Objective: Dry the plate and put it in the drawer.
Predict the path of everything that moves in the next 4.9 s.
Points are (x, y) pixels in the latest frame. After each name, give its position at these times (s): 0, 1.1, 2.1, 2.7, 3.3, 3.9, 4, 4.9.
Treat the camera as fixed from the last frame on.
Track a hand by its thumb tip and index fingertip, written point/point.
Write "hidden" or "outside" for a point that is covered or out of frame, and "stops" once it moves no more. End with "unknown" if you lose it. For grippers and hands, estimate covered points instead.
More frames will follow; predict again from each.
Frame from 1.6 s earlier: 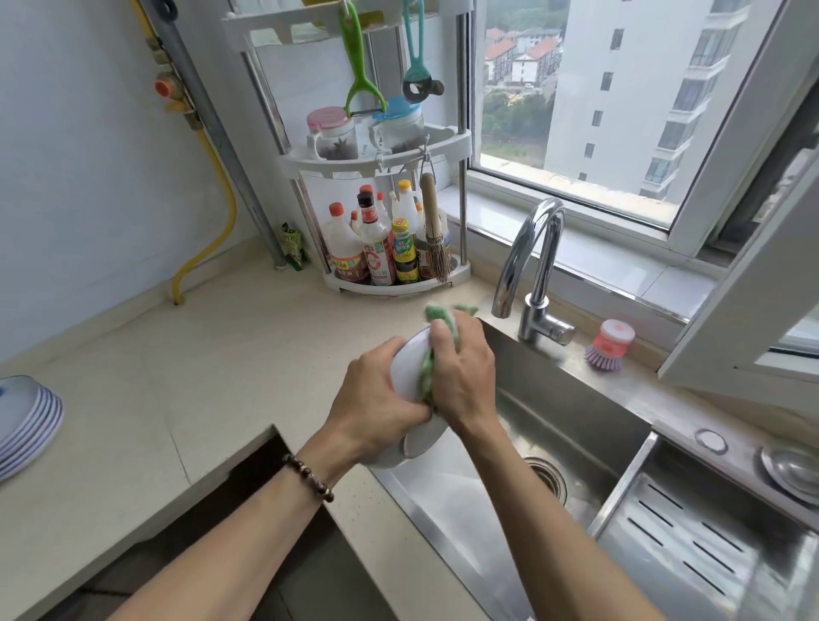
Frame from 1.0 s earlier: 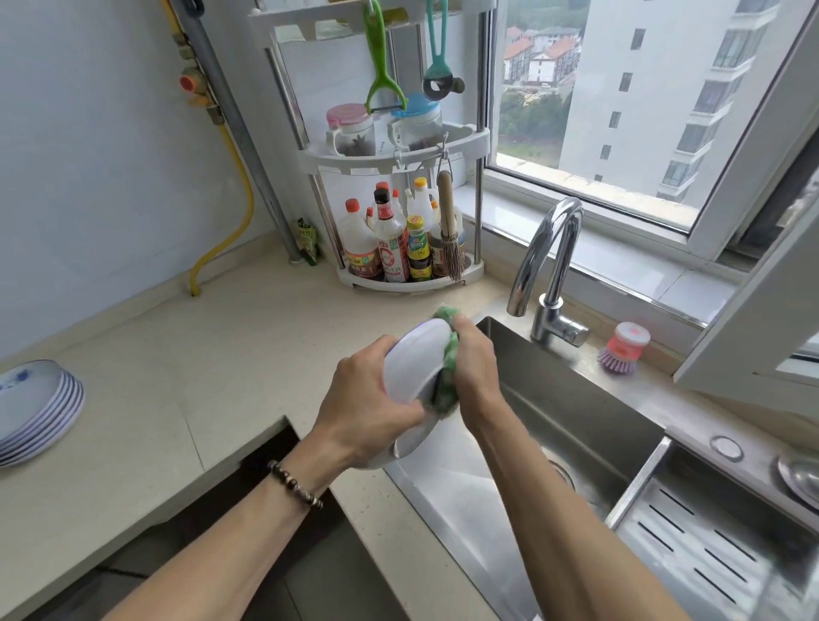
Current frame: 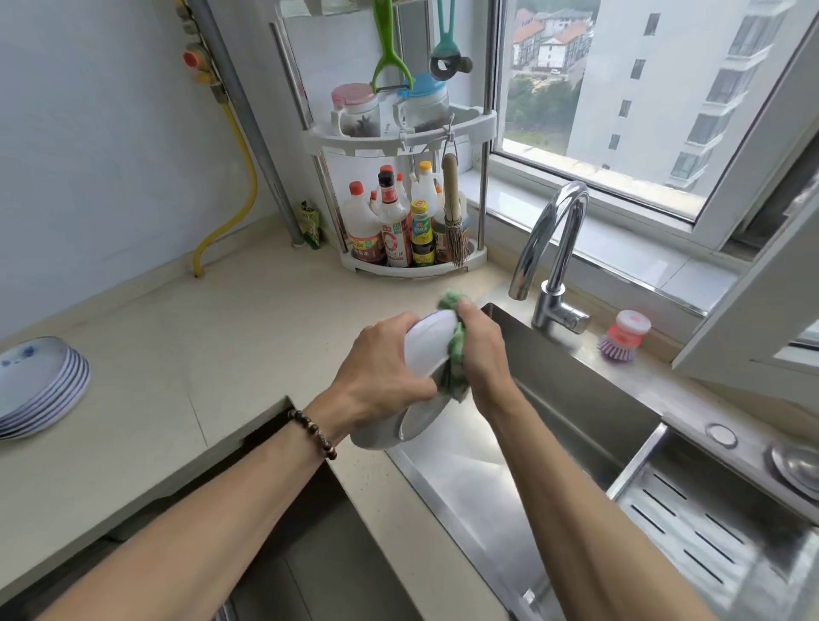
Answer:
white plate with red flowers: (416, 378) (429, 337) (420, 356) (418, 377) (415, 369) (422, 379) (415, 396) (417, 378)
green and white striped cloth: (456, 348) (484, 349) (456, 347) (479, 357) (443, 347) (477, 360) (460, 369) (444, 368)
left hand: (439, 386)/(431, 343) (438, 358)/(419, 302) (442, 364)/(431, 321) (440, 377)/(448, 320) (446, 371)/(433, 321) (451, 391)/(450, 332) (450, 392)/(453, 341) (433, 361)/(411, 324)
right hand: (457, 298)/(429, 304) (474, 284)/(455, 298) (459, 277)/(429, 278) (469, 288)/(454, 319) (439, 284)/(414, 276) (466, 286)/(468, 327) (446, 294)/(460, 334) (447, 303)/(453, 273)

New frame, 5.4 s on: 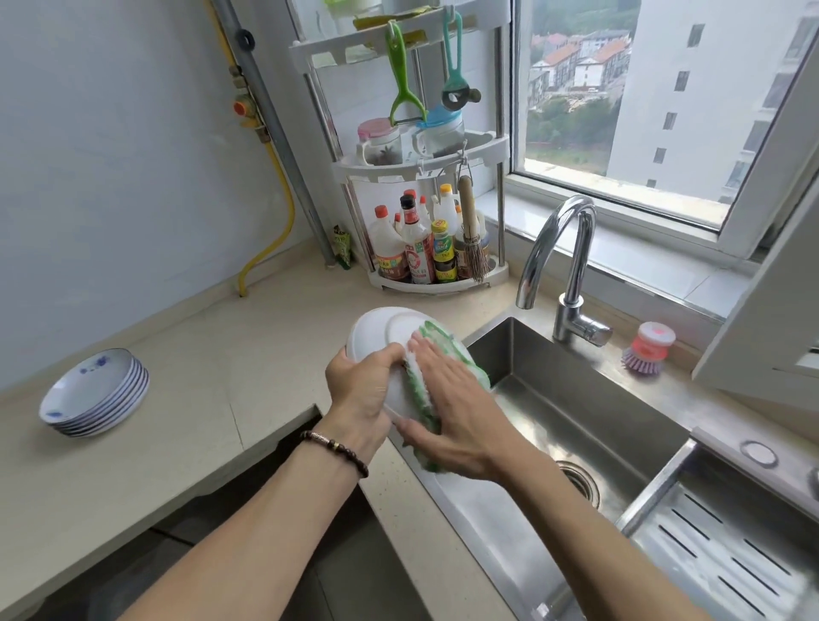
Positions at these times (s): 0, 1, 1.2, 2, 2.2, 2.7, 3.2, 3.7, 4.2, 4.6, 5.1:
white plate with red flowers: (397, 365) (288, 477) (146, 560) outside outside outside outside outside outside outside outside
green and white striped cloth: (442, 371) (351, 474) (231, 555) outside outside outside outside outside outside outside outside
left hand: (405, 355)/(390, 338) (307, 458)/(290, 418) (197, 536)/(188, 484) outside outside outside outside outside outside outside outside
right hand: (397, 413)/(412, 338) (328, 389)/(338, 342) (178, 462)/(193, 406) outside outside outside outside outside outside outside outside

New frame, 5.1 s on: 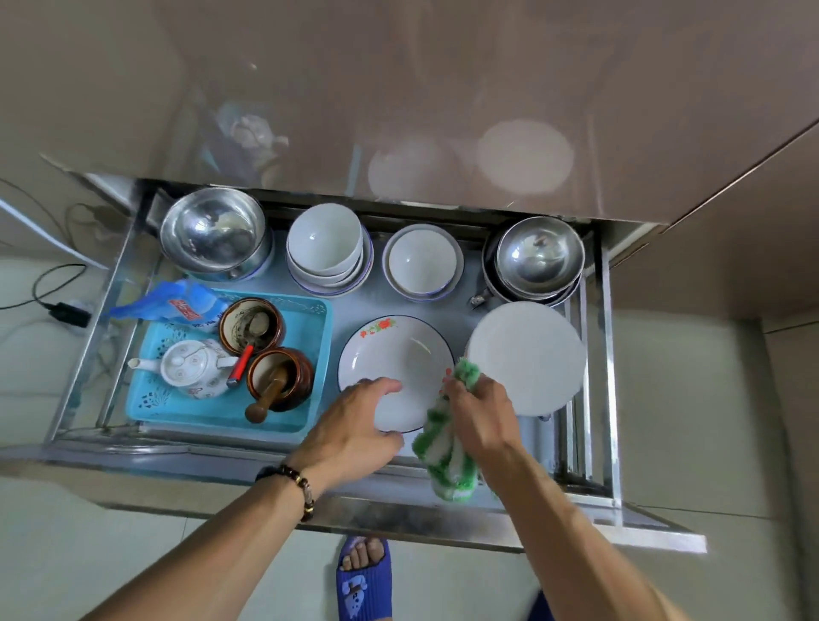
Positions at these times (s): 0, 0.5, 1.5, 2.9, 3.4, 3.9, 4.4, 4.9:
green and white striped cloth: (448, 442) outside hidden outside hidden hidden hidden hidden
left hand: (400, 429)/(403, 378) (769, 210)/(804, 164) unknown
right hand: (453, 381)/(447, 396) outside unknown

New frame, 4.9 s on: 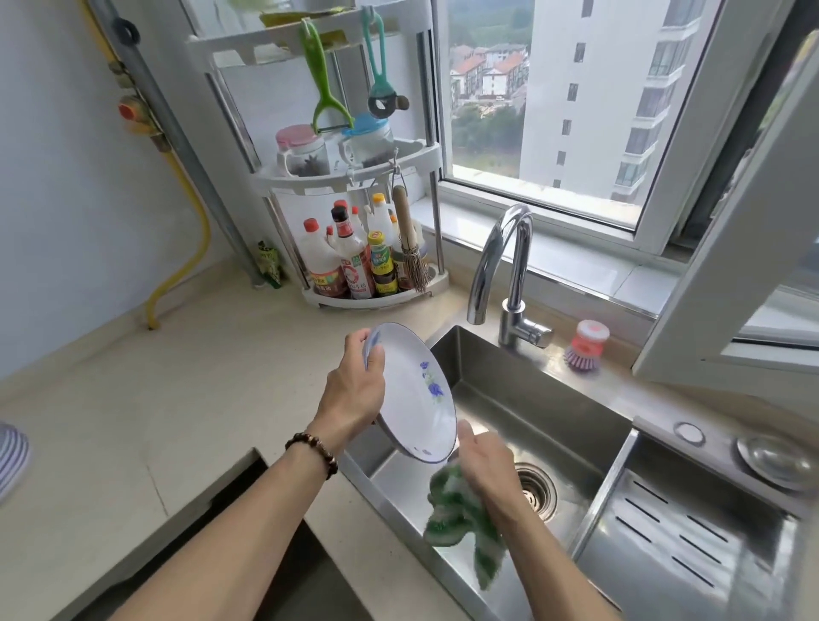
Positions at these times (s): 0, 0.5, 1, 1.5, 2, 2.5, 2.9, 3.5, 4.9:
green and white striped cloth: (465, 516) (411, 361) (396, 359) (365, 385) (385, 359) (398, 389) (377, 362) (413, 343) (387, 392)
white plate with blue flowers: (409, 392) (414, 417) (401, 432) (396, 399) (402, 369) (386, 374) (392, 385) (394, 397) (379, 367)
left hand: (375, 340)/(374, 330) (365, 355)/(384, 357) (356, 360)/(379, 367) (344, 339)/(370, 345) (356, 315)/(365, 306) (335, 319)/(349, 315) (338, 326)/(363, 330) (347, 327)/(359, 322) (312, 318)/(327, 317)
right hand: (459, 426)/(452, 463) (385, 376)/(398, 340) (371, 387)/(379, 345) (348, 425)/(334, 384) (348, 421)/(336, 366) (369, 431)/(364, 386) (359, 374)/(356, 345) (367, 362)/(375, 331) (376, 495)/(364, 396)

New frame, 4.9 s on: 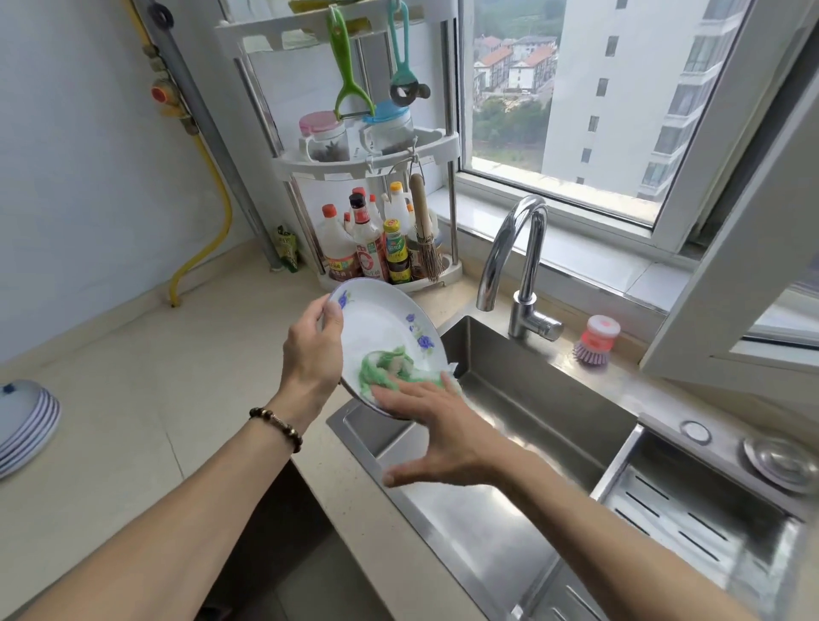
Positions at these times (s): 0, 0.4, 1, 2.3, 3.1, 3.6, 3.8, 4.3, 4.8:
green and white striped cloth: (394, 371) (420, 373) (406, 350) (370, 373) (374, 363) (429, 330) (422, 311) (436, 367) (466, 342)
white plate with blue flowers: (388, 347) (380, 359) (378, 325) (368, 344) (380, 344) (384, 354) (400, 377) (397, 356) (409, 379)
left hand: (327, 297)/(341, 298) (326, 304)/(348, 314) (356, 328)/(334, 312) (309, 318)/(330, 314) (321, 326)/(320, 302) (332, 323)/(350, 306) (338, 335)/(364, 327) (343, 313)/(345, 312) (386, 411)/(393, 387)
right hand: (379, 467)/(372, 374) (427, 417)/(394, 371) (403, 383)/(385, 375) (403, 426)/(343, 388) (354, 412)/(344, 378) (406, 366)/(401, 332) (402, 365)/(400, 326) (453, 402)/(431, 395) (462, 371)/(466, 332)

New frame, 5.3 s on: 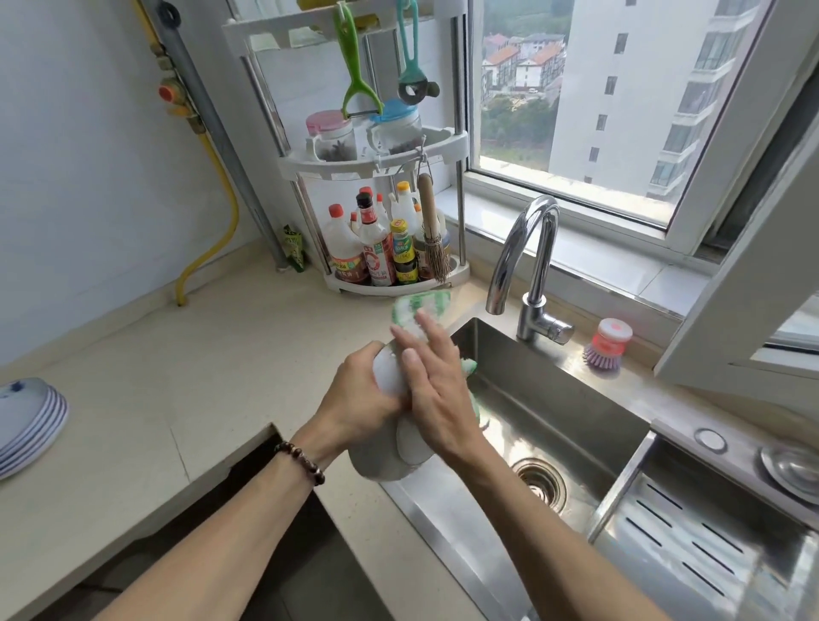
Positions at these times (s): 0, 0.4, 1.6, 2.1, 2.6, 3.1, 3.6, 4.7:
green and white striped cloth: (424, 320) (412, 333) (456, 404) (431, 387) (421, 323) (454, 401) (415, 326) (448, 382)
white plate with blue flowers: (393, 416) (382, 415) (404, 390) (395, 408) (384, 401) (412, 381) (387, 412) (387, 387)
left hand: (422, 395)/(409, 367) (419, 399)/(404, 363) (405, 416)/(400, 363) (422, 414)/(415, 364) (414, 393)/(399, 358) (420, 405)/(408, 350) (417, 391)/(416, 362) (390, 405)/(387, 344)
right hand: (407, 349)/(391, 323) (409, 366)/(407, 322) (461, 333)/(449, 356) (437, 317)/(413, 329) (404, 336)/(389, 311) (457, 339)/(450, 355) (408, 330)/(385, 320) (443, 317)/(431, 337)

